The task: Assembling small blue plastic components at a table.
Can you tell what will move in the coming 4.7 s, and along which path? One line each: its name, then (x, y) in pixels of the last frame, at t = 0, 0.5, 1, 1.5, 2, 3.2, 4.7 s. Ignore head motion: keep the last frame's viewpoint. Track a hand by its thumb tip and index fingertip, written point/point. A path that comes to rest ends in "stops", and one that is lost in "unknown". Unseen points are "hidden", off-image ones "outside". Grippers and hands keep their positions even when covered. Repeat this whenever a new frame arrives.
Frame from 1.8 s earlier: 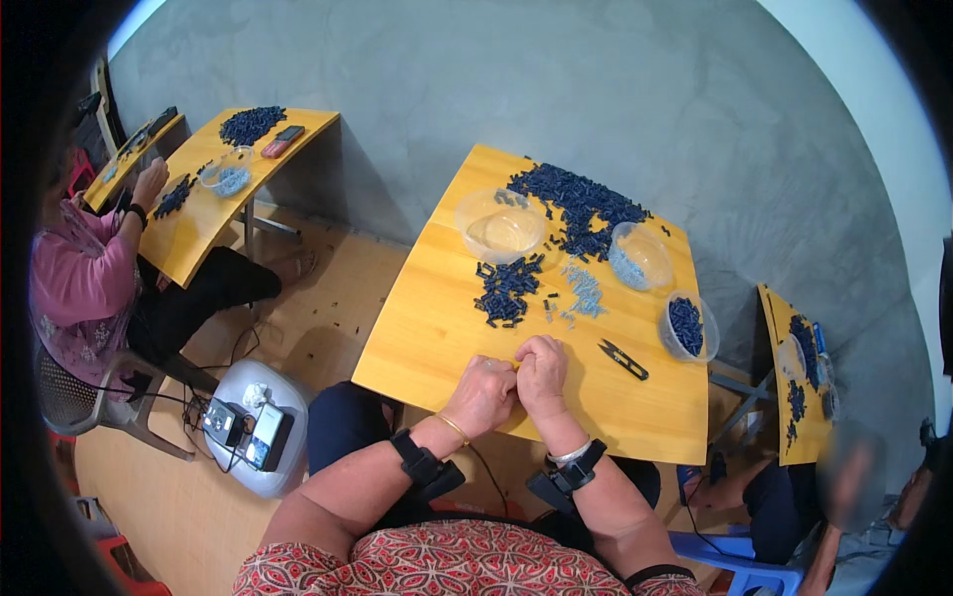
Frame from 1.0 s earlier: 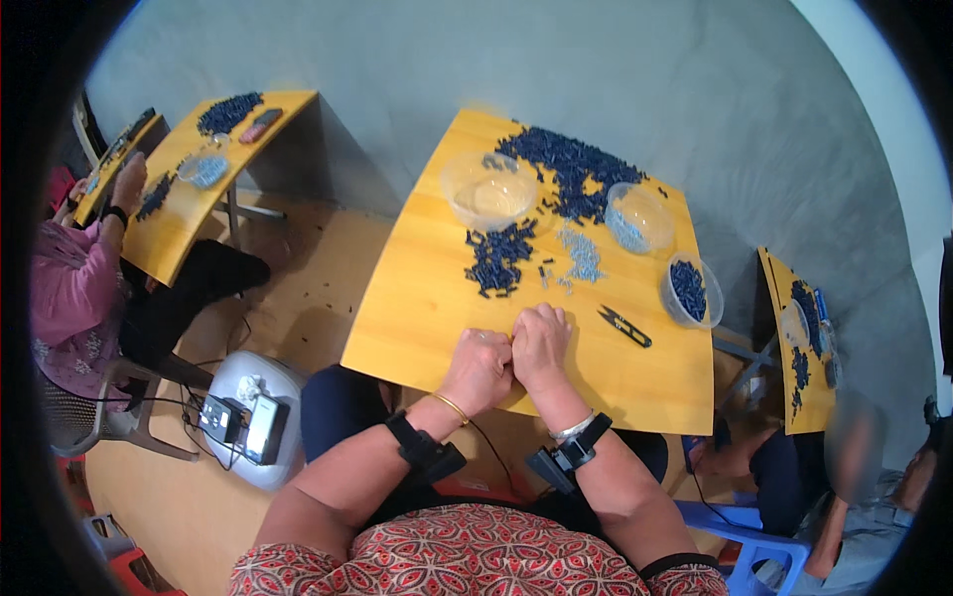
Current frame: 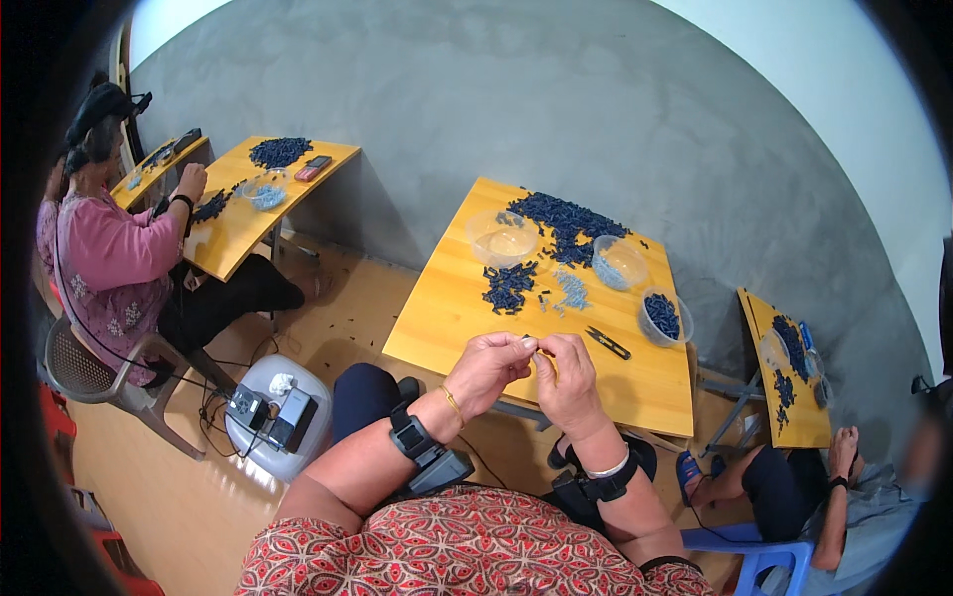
black thread snips: (609, 343) (609, 343) (609, 343) (606, 344) (604, 346) (546, 364) (534, 343)
dark blue plastic component: (538, 346) (536, 354) (535, 352) (527, 353) (517, 343) (519, 339) (522, 329)
right hand: (540, 358)/(543, 348) (548, 357)/(547, 352) (545, 361)/(547, 351) (564, 344)/(564, 337) (601, 357)/(606, 345) (545, 376)/(534, 344) (536, 367)/(533, 324)

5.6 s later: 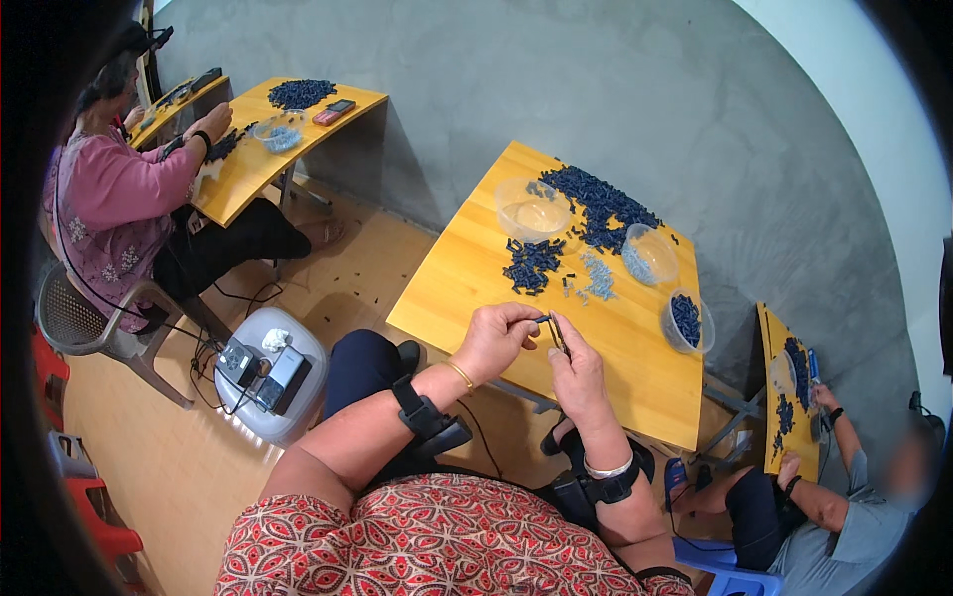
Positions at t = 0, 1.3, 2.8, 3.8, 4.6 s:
black thread snips: (558, 338) (600, 344) stops
dark blue plastic component: (541, 319) (543, 346) (537, 358) hidden hidden
left hand: (531, 327)/(536, 320) (535, 349)/(539, 346) (533, 356)/(534, 355) (513, 336)/(517, 335) (511, 331)/(516, 322)
right hand: (555, 358)/(554, 321) (543, 359)/(545, 353) (543, 366)/(541, 356) (542, 289)/(540, 282) (539, 325)/(539, 319)

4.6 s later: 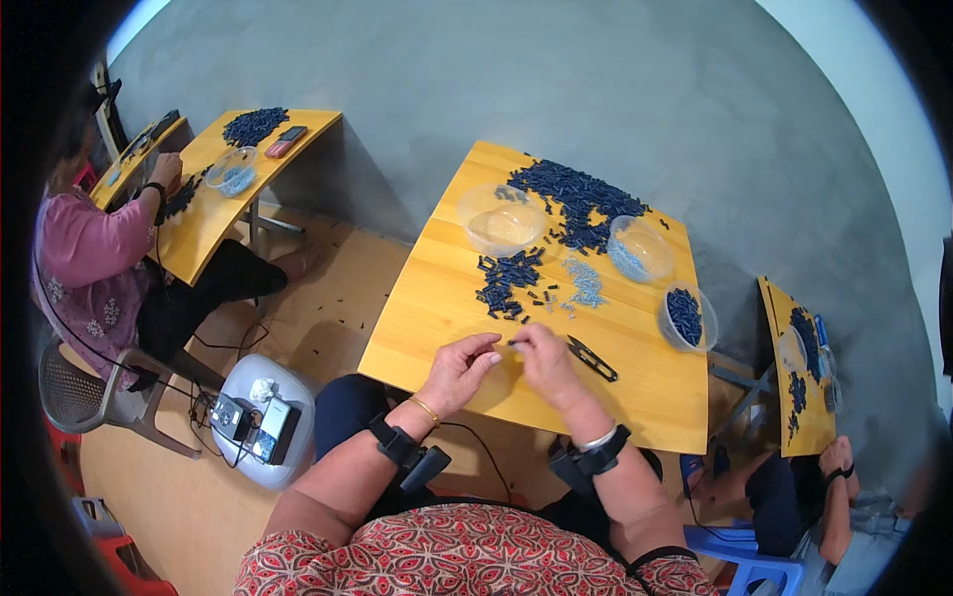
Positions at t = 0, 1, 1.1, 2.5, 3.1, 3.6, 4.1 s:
dark blue plastic component: (514, 343) (496, 362) stops
right hand: (522, 347)/(521, 341) (575, 323)/(571, 317) (574, 323)/(571, 317) (551, 326)/(551, 319) (566, 318)/(564, 316) (568, 354)/(568, 347) (558, 361)/(559, 356)

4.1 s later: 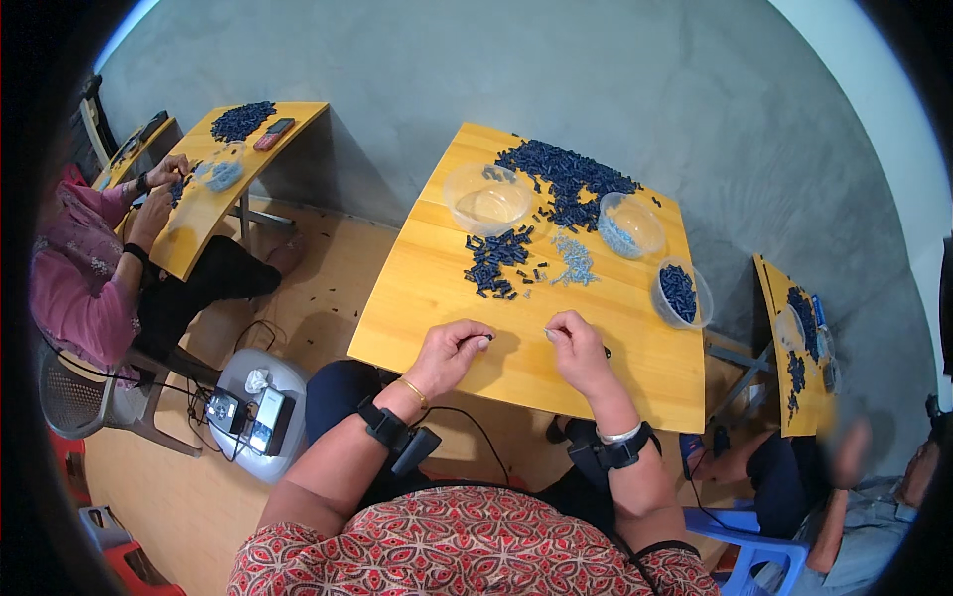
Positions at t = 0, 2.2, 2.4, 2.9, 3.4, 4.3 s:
dark blue plastic component: (487, 337) (530, 402) (535, 407) (536, 408) (528, 395) (528, 389)
tiny light blue plastic insert: (548, 331) (546, 414) (557, 409) (543, 417) (563, 398) (546, 393)
left hand: (483, 343)/(486, 339) (522, 410)/(531, 410) (527, 417)/(543, 407) (529, 418)/(542, 407) (513, 399)/(527, 389) (514, 394)/(528, 390)
right hand: (548, 338)/(550, 334) (551, 420)/(552, 418) (561, 413)/(564, 411) (550, 418)/(552, 417) (567, 404)/(570, 403) (551, 399)/(556, 397)

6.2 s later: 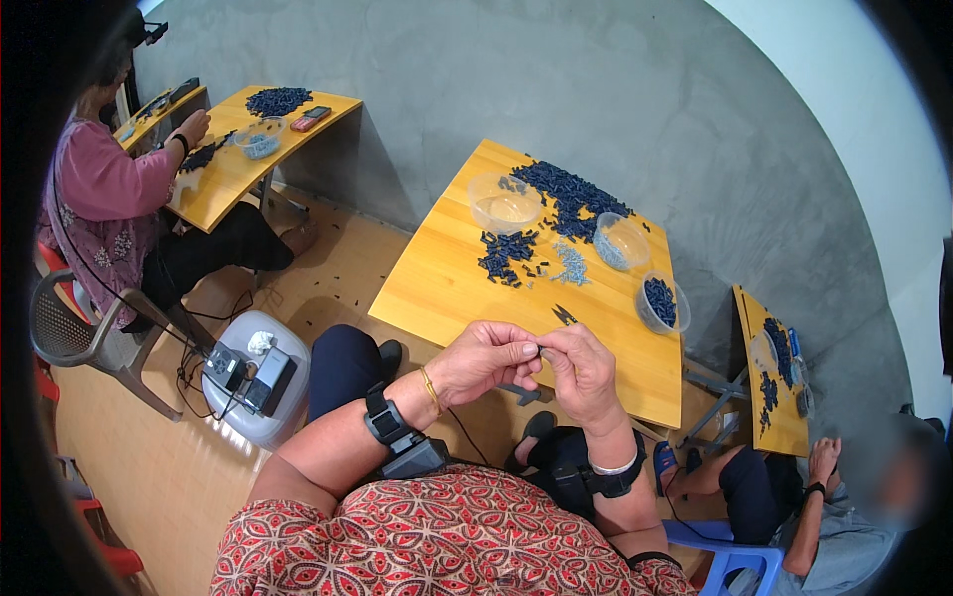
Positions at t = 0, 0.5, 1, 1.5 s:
dark blue plastic component: (538, 347) (538, 340) (540, 346) (539, 322)
left hand: (527, 345)/(539, 353) (524, 339)/(536, 344) (529, 350)/(537, 352) (532, 324)/(538, 326)
right hand: (548, 349)/(544, 342) (554, 351)/(553, 343) (551, 356)/(550, 344) (547, 327)/(547, 322)

